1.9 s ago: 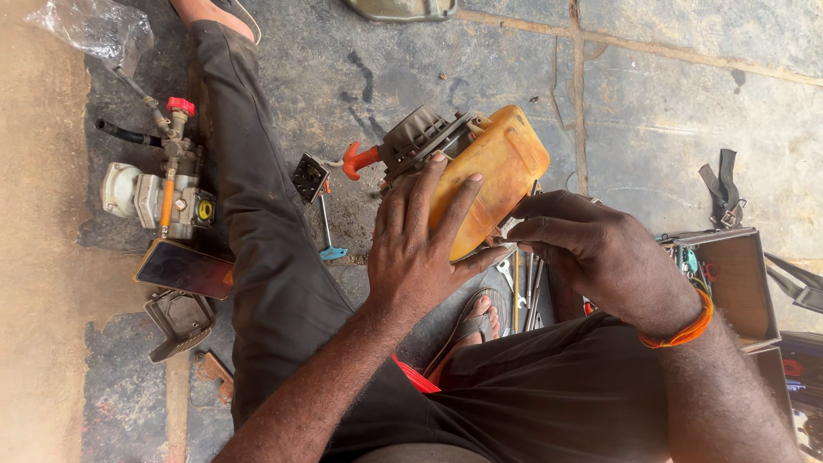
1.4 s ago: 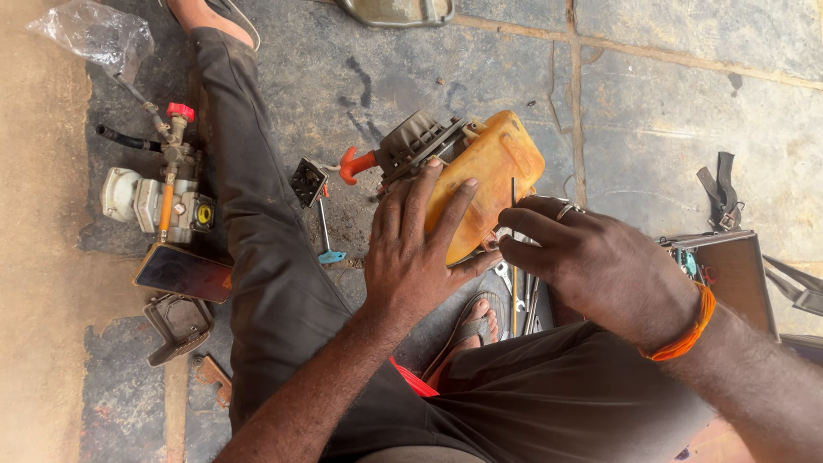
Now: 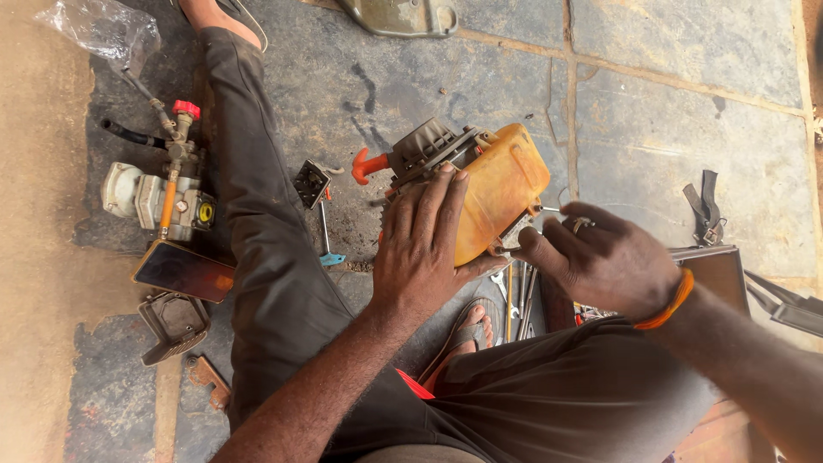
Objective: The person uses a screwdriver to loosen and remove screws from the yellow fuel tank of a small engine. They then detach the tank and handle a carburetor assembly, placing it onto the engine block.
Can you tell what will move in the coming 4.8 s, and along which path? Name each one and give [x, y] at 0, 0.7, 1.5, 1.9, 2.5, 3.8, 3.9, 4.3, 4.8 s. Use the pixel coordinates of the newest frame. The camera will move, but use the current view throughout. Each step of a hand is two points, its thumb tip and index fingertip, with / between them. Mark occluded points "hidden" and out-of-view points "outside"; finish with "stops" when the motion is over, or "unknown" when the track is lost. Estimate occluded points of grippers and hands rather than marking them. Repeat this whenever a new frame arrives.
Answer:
small metal hex key: [512, 250] [504, 253] [526, 240] [516, 247] [512, 248] [513, 214] [516, 214] [524, 252] [505, 252]
right hand: [531, 257]/[530, 236] [509, 266]/[507, 271] [536, 255]/[532, 237] [528, 257]/[524, 238] [542, 264]/[518, 245] [547, 250]/[494, 219] [551, 238]/[509, 210] [513, 255]/[516, 240] [511, 262]/[510, 235]

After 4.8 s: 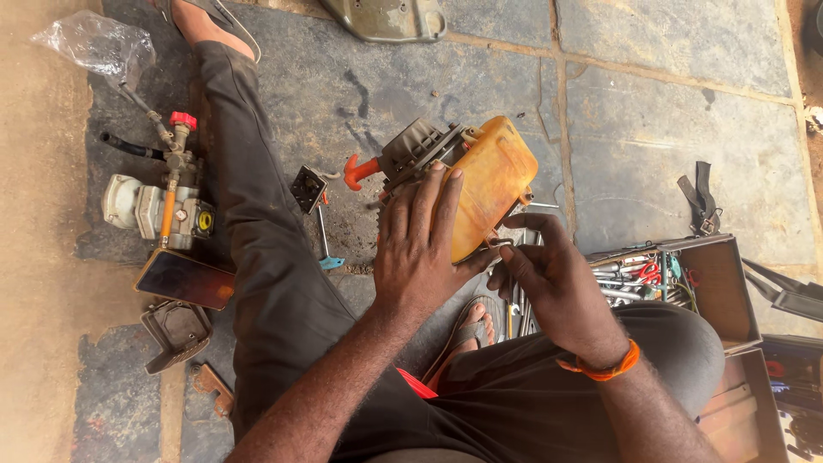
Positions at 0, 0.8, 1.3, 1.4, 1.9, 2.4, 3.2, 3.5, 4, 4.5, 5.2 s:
small metal hex key: [500, 244] [523, 232] [516, 240] [510, 242] [509, 243] [519, 202] [511, 241] [497, 239] [515, 232] [514, 237] [504, 242]
right hand: [506, 254]/[505, 228] [539, 247]/[543, 232] [529, 247]/[518, 231] [526, 251]/[517, 235] [530, 256]/[513, 235] [545, 256]/[506, 239] [516, 249]/[520, 227] [500, 250]/[503, 229] [519, 246]/[511, 225] [527, 249]/[522, 228] [540, 257]/[508, 235]

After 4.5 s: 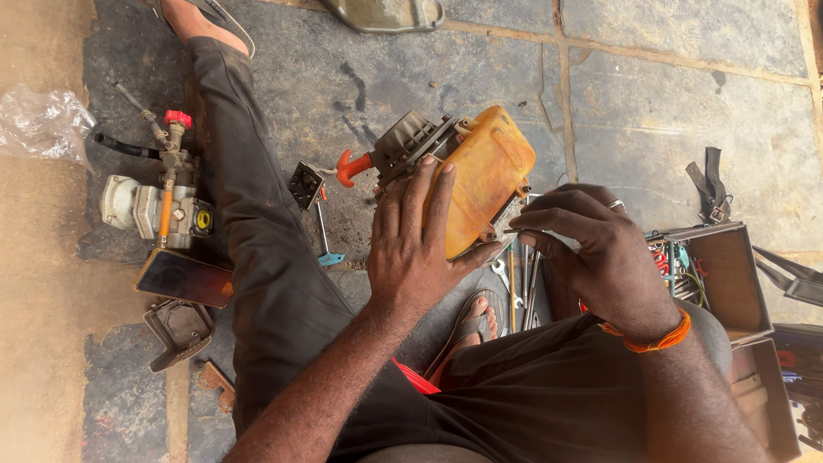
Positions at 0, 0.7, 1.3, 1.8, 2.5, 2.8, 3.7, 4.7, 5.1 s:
small metal hex key: [511, 231] [500, 237] [511, 201] [505, 237] [502, 239] [533, 225] [500, 240] [508, 200] [510, 237]
right hand: [523, 243]/[518, 222] [537, 251]/[504, 230] [539, 236]/[500, 215] [513, 246]/[523, 219] [512, 238]/[509, 232] [540, 233]/[532, 225] [510, 248]/[503, 228] [528, 229]/[495, 214] [524, 231]/[515, 216]

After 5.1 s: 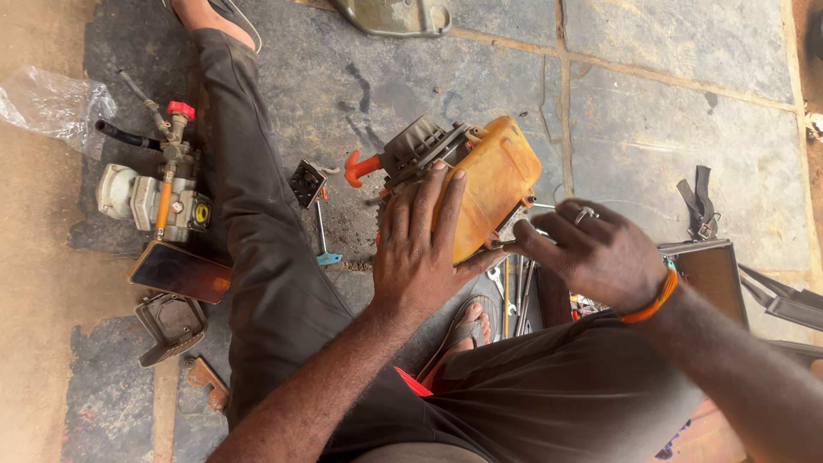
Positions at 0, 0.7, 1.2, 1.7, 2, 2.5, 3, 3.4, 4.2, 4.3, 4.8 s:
right hand: [527, 239]/[519, 224] [504, 259]/[514, 252] [529, 247]/[521, 239] [515, 269]/[515, 251] [530, 254]/[519, 239] [520, 255]/[511, 244] [514, 257]/[505, 246] [516, 250]/[506, 241] [510, 247]/[497, 238] [511, 247]/[496, 232] [507, 249]/[515, 208]

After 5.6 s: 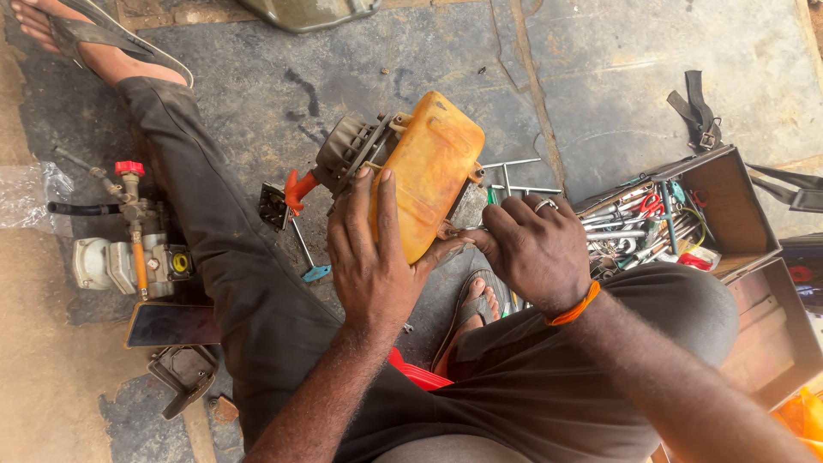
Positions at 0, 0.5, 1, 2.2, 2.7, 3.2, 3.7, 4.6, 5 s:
left hand: [464, 240]/[385, 175] [462, 234]/[381, 174] [462, 240]/[380, 177] [465, 239]/[384, 183] [468, 241]/[385, 182] [465, 242]/[385, 180] [464, 239]/[391, 179] [470, 241]/[394, 179] [471, 248]/[400, 187]
right hand: [464, 235]/[499, 232] [462, 230]/[490, 263] [463, 246]/[467, 232] [477, 244]/[457, 228] [475, 246]/[456, 228] [473, 235]/[454, 222] [493, 237]/[464, 224] [481, 230]/[469, 190] [479, 242]/[480, 211]

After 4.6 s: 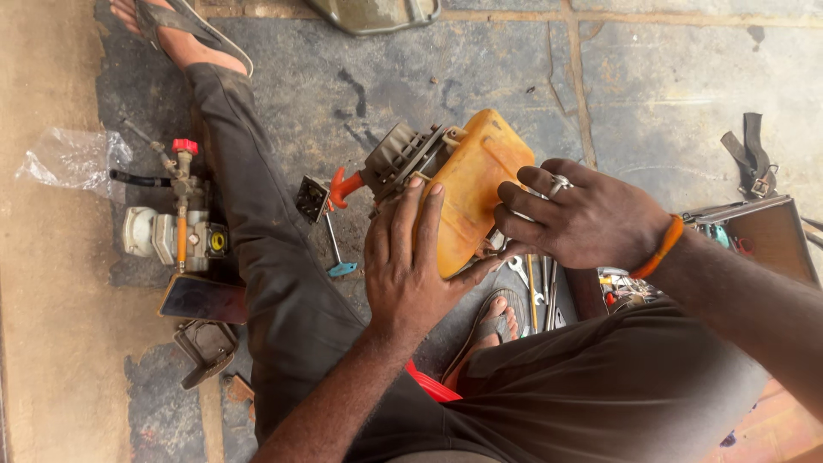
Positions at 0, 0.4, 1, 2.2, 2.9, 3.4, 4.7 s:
small metal hex key: [503, 246] [508, 257] [512, 249] [534, 195] stops
right hand: [513, 249]/[506, 208] [508, 261]/[514, 230] [497, 259]/[530, 246] [553, 213]/[549, 193] [543, 204]/[534, 192] [556, 203]/[519, 194] [531, 194]/[557, 210]

